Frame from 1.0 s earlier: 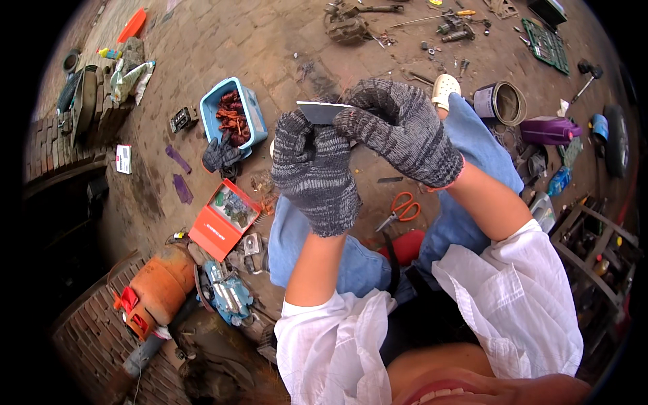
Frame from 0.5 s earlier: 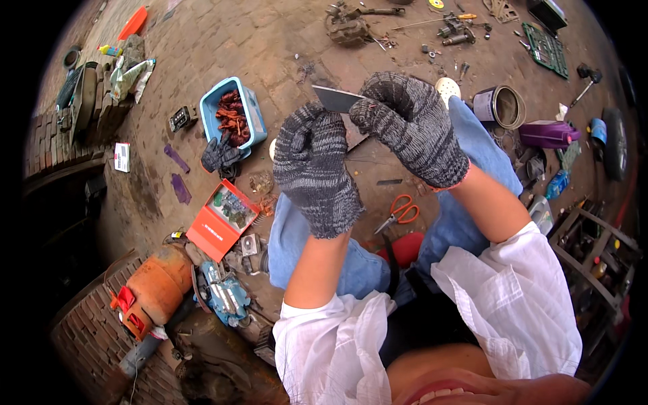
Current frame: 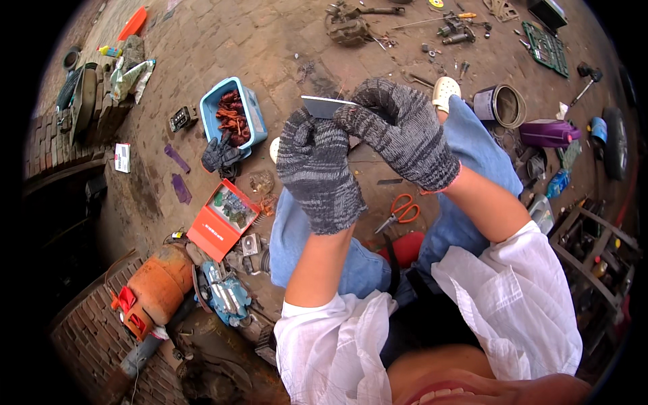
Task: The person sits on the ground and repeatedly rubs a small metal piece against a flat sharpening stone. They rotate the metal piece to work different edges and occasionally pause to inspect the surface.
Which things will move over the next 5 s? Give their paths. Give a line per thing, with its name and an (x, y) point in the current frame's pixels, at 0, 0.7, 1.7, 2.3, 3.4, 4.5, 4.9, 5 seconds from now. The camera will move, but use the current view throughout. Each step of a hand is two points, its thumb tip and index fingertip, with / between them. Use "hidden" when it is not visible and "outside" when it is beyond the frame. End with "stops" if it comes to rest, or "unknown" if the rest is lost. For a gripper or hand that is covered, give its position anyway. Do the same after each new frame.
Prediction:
flat dark metal blade: (328, 107) (327, 102) (390, 45) (398, 42) (337, 100) (389, 54) stops
thin copper wire piece: hidden (330, 94) (355, 96) (362, 101) (341, 90) (360, 89) hidden hidden
left hand: (333, 126)/(322, 113) (327, 115)/(328, 108) (353, 121)/(343, 109) (344, 117)/(368, 109) (324, 128)/(316, 112) (353, 112)/(346, 93) (359, 116)/(355, 103) (358, 116)/(356, 104)
right hand: (349, 119)/(350, 110) (366, 129)/(351, 101) (361, 81)/(364, 72) (376, 78)/(362, 68) (359, 126)/(356, 111) (375, 81)/(371, 66) (368, 86)/(360, 68) (367, 85)/(359, 72)

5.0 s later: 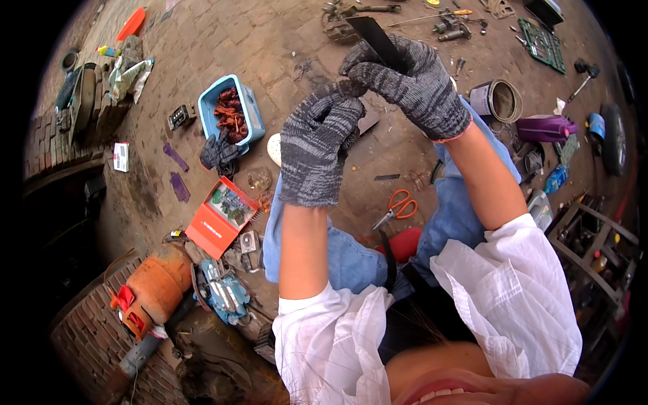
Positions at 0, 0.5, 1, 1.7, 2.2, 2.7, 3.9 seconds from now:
flat dark metal blade: (379, 42) (335, 78) (328, 88) (331, 102) (339, 102) (370, 46) (401, 25)
left hand: (353, 105)/(351, 94) (323, 105)/(323, 92) (323, 107)/(323, 87) (335, 118)/(335, 88) (345, 119)/(339, 81) (350, 117)/(341, 80) (372, 111)/(372, 104)
right hand: (361, 74)/(353, 62) (355, 93)/(350, 74) (347, 102)/(339, 83) (356, 107)/(345, 92) (362, 107)/(352, 91) (366, 73)/(359, 63) (380, 57)/(372, 55)

